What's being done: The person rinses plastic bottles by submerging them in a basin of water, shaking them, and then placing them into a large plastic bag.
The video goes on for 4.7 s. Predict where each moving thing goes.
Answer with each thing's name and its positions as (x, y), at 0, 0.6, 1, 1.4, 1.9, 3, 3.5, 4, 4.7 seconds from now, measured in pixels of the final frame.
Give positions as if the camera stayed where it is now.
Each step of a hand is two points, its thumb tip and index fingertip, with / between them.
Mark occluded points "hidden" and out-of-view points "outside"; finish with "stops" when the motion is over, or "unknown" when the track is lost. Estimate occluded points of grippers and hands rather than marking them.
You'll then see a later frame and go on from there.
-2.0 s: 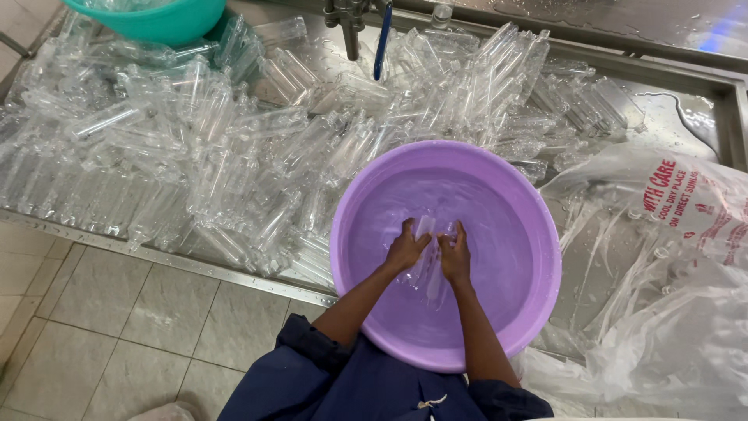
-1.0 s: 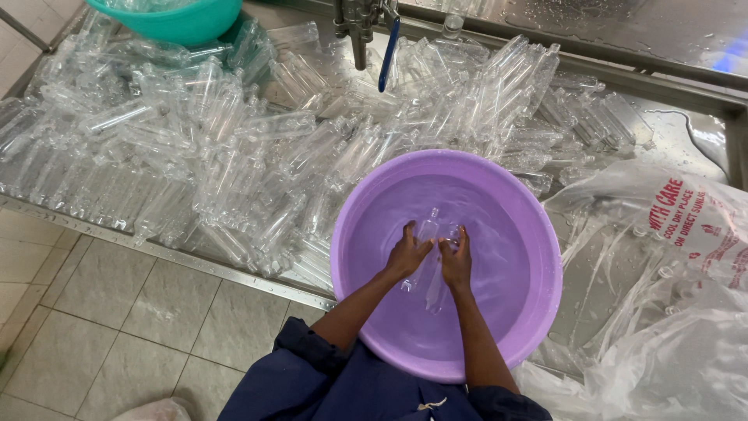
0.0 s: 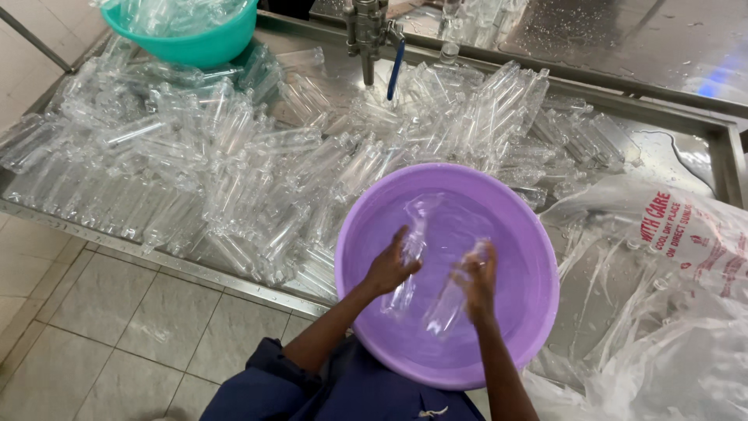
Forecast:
clear plastic bottle: (404, 269) (407, 271) (410, 287) (426, 259) (430, 265) (451, 313) (444, 321) (422, 275) (410, 273)
clear plastic bottle: (456, 292) (444, 311) (471, 310) (440, 321) (456, 327) (479, 275) (464, 271) (467, 275) (473, 270)
left hand: (425, 262)/(407, 222) (420, 262)/(403, 234) (420, 265)/(400, 248) (441, 270)/(410, 232) (444, 268)/(428, 235) (455, 272)/(453, 270) (451, 278)/(475, 306) (416, 246)/(452, 261) (402, 242)/(441, 260)
right hand: (472, 255)/(488, 242) (466, 270)/(472, 260) (498, 271)/(487, 264) (453, 278)/(424, 281) (468, 279)/(423, 286) (501, 254)/(470, 247) (491, 256)/(454, 249) (479, 249)/(460, 254) (475, 255)/(459, 247)

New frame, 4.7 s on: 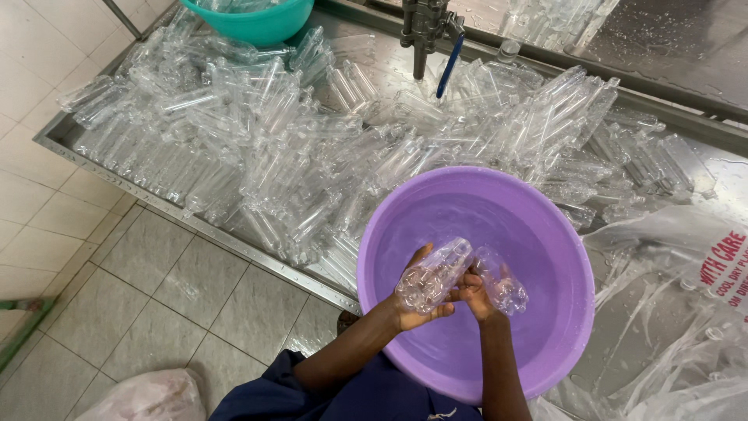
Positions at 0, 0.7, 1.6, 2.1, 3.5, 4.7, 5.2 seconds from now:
clear plastic bottle: (434, 276) (443, 262) (444, 281) (417, 290) hidden hidden hidden
clear plastic bottle: (500, 282) (496, 265) (502, 297) (450, 291) hidden hidden hidden
large plastic bag with red print: (678, 322) (678, 322) (678, 322) (678, 322) (678, 322) outside outside
left hand: (430, 243)/(468, 269) (456, 270)/(434, 233) (436, 247)/(459, 271) (413, 256)/(446, 253) (423, 251)/(425, 240) (509, 370)/(513, 360) (468, 361)/(472, 347)
right hand: (505, 268)/(489, 257) (474, 262)/(510, 247) (514, 266)/(473, 273) (487, 267)/(484, 253) (622, 361)/(617, 351) outside outside

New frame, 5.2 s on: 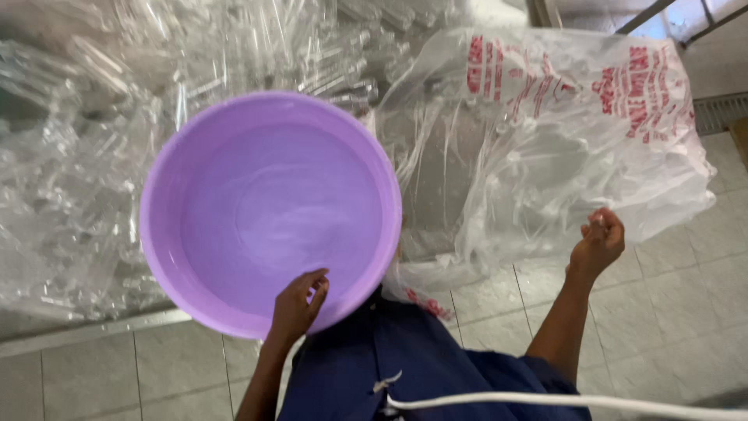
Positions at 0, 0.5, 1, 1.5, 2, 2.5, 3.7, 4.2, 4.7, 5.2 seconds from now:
large plastic bag with red print: (549, 158) (569, 147) (568, 141) (568, 143) (565, 147) (561, 152) (541, 164) (544, 156) (553, 149) (553, 149)
left hand: (325, 286)/(326, 271) (424, 249)/(427, 239) (482, 225)/(455, 204) (506, 234)/(504, 230) (496, 216)/(493, 212) (426, 221)/(432, 217) (455, 213)/(441, 203) (489, 239)/(474, 216) (500, 245)/(481, 232) (437, 223)/(406, 224)
right hand: (600, 216)/(601, 210) (552, 160)/(597, 149) (575, 166)/(604, 156) (573, 188)/(570, 182) (532, 173)/(527, 167) (704, 173)/(732, 195) (611, 171)/(613, 169) (667, 166)/(701, 162) (447, 226)/(437, 190) (433, 210)/(437, 183)

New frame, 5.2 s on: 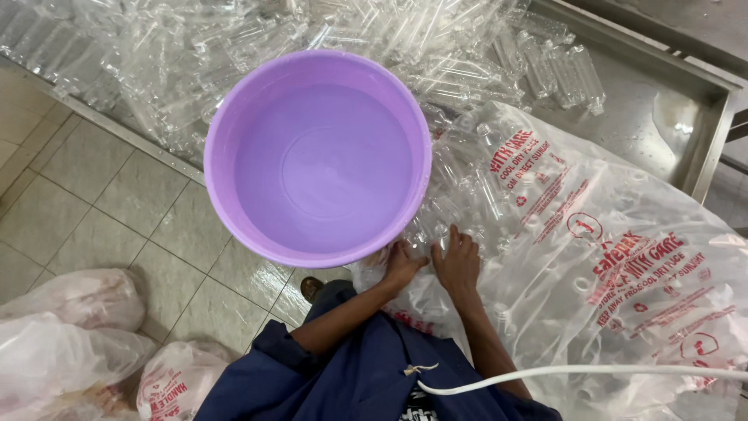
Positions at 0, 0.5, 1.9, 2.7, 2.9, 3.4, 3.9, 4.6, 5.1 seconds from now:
large plastic bag with red print: (584, 269) (584, 269) (584, 269) (584, 269) (584, 269) (584, 269) (557, 252) (560, 262) (562, 266)
clear plastic bottle: hidden (389, 174) (254, 198) stops
clear plastic bottle: hidden (422, 138) (270, 116) stops
clear plastic bottle: hidden hidden (347, 186) (348, 221) stops
clear plastic bottle: hidden hidden hidden hidden hidden (383, 146) (351, 103) stops
clear plastic bottle: hidden hidden hidden hidden hidden (451, 198) (355, 152) stops
left hand: (430, 260)/(407, 243) (381, 198)/(377, 153) (357, 209)/(321, 179) (437, 236)/(443, 229) (445, 238)/(450, 229) (399, 174)/(373, 122) (362, 300)/(350, 306) (374, 297)/(374, 301) (376, 295)/(379, 297)
right hand: (434, 245)/(454, 225) (437, 209)/(471, 169) (433, 221)/(453, 199) (437, 304)/(452, 264) (442, 289)/(453, 267) (446, 232)/(510, 196) (434, 346)/(428, 345) (374, 316)/(382, 302) (430, 327)/(419, 318)

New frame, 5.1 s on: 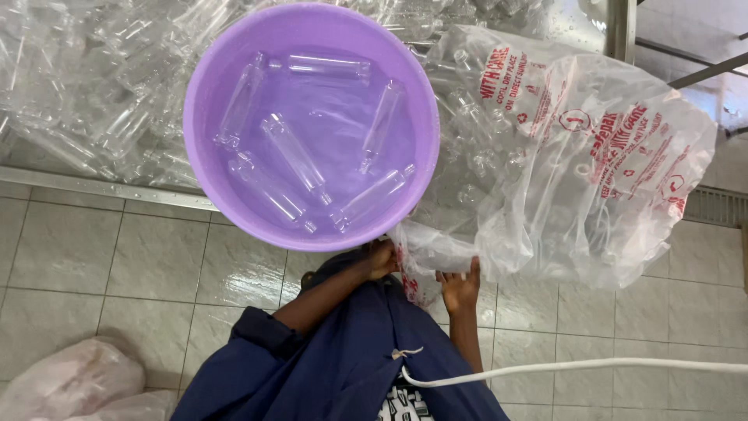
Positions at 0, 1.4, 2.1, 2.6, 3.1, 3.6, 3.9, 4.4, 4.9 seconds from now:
large plastic bag with red print: (555, 164) (539, 160) stops
clear plastic bottle: (296, 158) (296, 158) (293, 146) (301, 119) (288, 125) (285, 122) (289, 136) (291, 141) (277, 126)
clear plastic bottle: hidden hidden (310, 113) (337, 122) (320, 126) (311, 134) (313, 135) (316, 141) (304, 144)
left hand: (405, 247)/(408, 248) (468, 213)/(482, 169) (304, 157)/(315, 143) (305, 136)/(295, 116) (301, 115)/(279, 96) (294, 109)/(272, 96) (295, 112)/(277, 108) (296, 115)/(283, 111) (287, 132)/(265, 76)
right hand: (477, 255)/(461, 252) (500, 221)/(516, 183) (294, 116)/(316, 78) (326, 103)/(365, 95) (313, 108)/(334, 95) (299, 107)/(321, 99) (305, 106)/(329, 97) (309, 108)/(332, 99) (298, 131)/(320, 83)

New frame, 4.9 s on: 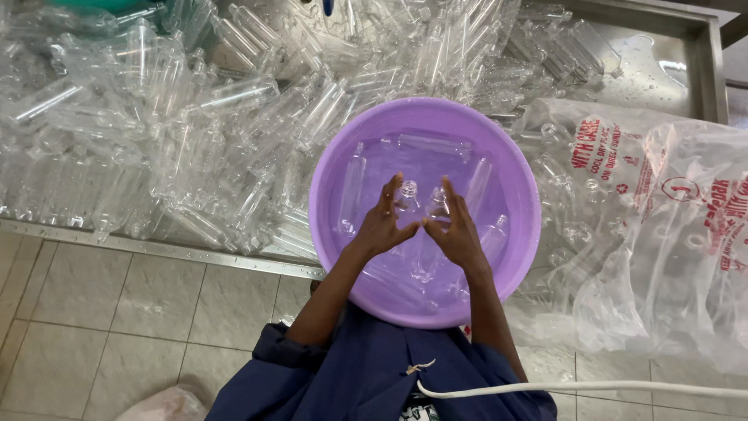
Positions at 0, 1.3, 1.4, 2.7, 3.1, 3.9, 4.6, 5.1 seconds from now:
clear plastic bottle: (403, 216) (386, 230) (376, 216) (383, 232) (385, 230) (388, 231) (390, 240) (395, 230)
clear plastic bottle: (431, 234) (460, 231) (474, 227) (483, 253) (503, 246) (499, 249) (413, 234) (420, 224)
left hand: (417, 225)/(399, 177) (393, 199)/(367, 172) (372, 183)/(346, 168) (389, 193)/(397, 200) (395, 203)/(414, 219) (394, 200)/(410, 210) (400, 211)/(385, 187) (411, 196)/(390, 167)
right hand: (426, 222)/(446, 180) (482, 207)/(508, 197) (512, 205)/(537, 203) (488, 207)/(470, 202) (485, 223)/(451, 210) (489, 224)/(461, 207) (405, 205)/(421, 193) (411, 193)/(435, 178)

